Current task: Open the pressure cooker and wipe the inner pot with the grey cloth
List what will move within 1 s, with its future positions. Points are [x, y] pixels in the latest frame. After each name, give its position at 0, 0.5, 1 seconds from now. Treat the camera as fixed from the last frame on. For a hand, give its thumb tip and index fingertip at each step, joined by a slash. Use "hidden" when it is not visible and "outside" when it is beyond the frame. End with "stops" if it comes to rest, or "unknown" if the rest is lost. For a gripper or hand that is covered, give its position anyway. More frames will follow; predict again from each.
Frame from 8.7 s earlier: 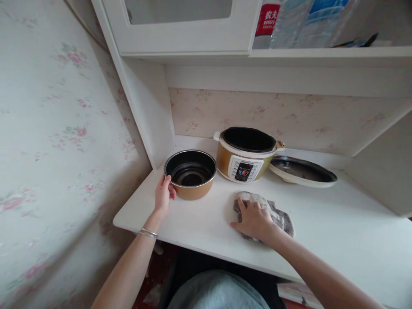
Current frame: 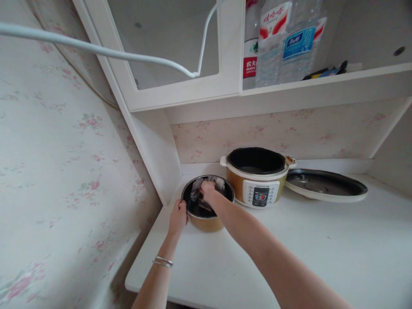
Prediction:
grey patterned cloth: hidden [210, 204] [224, 171]

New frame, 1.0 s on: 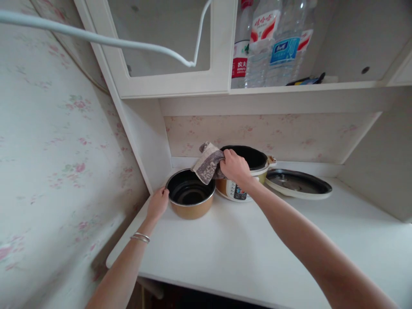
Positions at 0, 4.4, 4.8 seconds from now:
gold inner pot with black lining: [191, 194] [184, 187] [185, 185]
grey patterned cloth: [209, 164] [205, 204] [203, 203]
left hand: [167, 190]/[169, 189] [175, 192]/[180, 188] [183, 195]/[184, 197]
right hand: [224, 161]/[224, 158] [205, 197]/[206, 189] [203, 198]/[205, 190]

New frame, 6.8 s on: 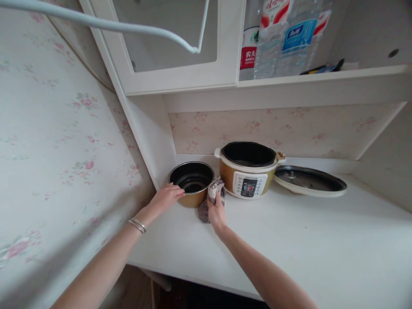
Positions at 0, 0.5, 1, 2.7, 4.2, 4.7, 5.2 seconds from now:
gold inner pot with black lining: [192, 184] [188, 180] [186, 182] [204, 184] stops
grey patterned cloth: [210, 201] [208, 202] [214, 199] [257, 154] [243, 151] [253, 156] [261, 152]
left hand: [185, 194]/[186, 196] [200, 190]/[200, 195] [191, 193]/[194, 193] [271, 151]/[269, 150] [242, 153]/[243, 153] [258, 155]/[259, 154] [270, 145]/[269, 145]
right hand: [209, 198]/[214, 189] [204, 203]/[207, 193] [217, 191]/[217, 184] [368, 249]/[361, 242] stops

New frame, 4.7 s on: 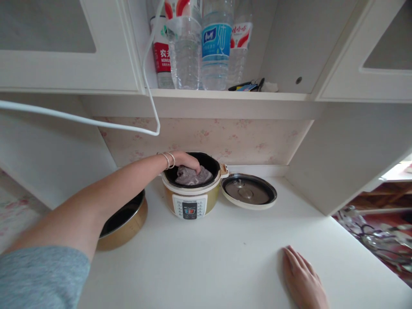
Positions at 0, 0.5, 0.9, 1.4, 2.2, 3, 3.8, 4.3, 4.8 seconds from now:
grey patterned cloth: [192, 175] [205, 167] [198, 174] [190, 167] [188, 171] [203, 165] [187, 172] [196, 170] [202, 169]
left hand: [198, 174]/[199, 172] [213, 160]/[213, 159] [195, 178]/[204, 177] [186, 171]/[185, 170] [187, 173]/[186, 174] [205, 156]/[205, 152] [192, 172]/[189, 172] [190, 170]/[195, 171] unknown

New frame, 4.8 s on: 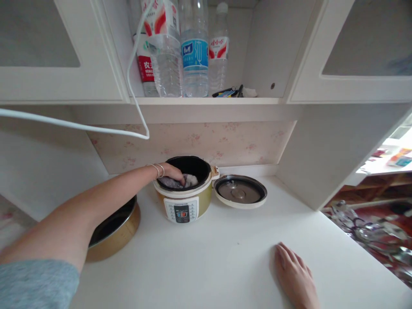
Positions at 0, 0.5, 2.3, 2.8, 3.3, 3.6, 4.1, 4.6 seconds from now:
gold inner pot with black lining: [113, 228] [113, 228] [113, 228] [113, 228] [113, 228] [113, 228] [50, 246] [12, 264]
grey patterned cloth: [192, 172] [199, 171] [256, 216] [229, 254] [251, 258] [244, 261] stops
right hand: [279, 256]/[276, 246] [280, 256]/[277, 246] [280, 259]/[278, 249] [287, 259]/[285, 250] [233, 248]/[232, 233] [201, 237]/[199, 236] [118, 212]/[129, 207] [109, 218]/[113, 212]

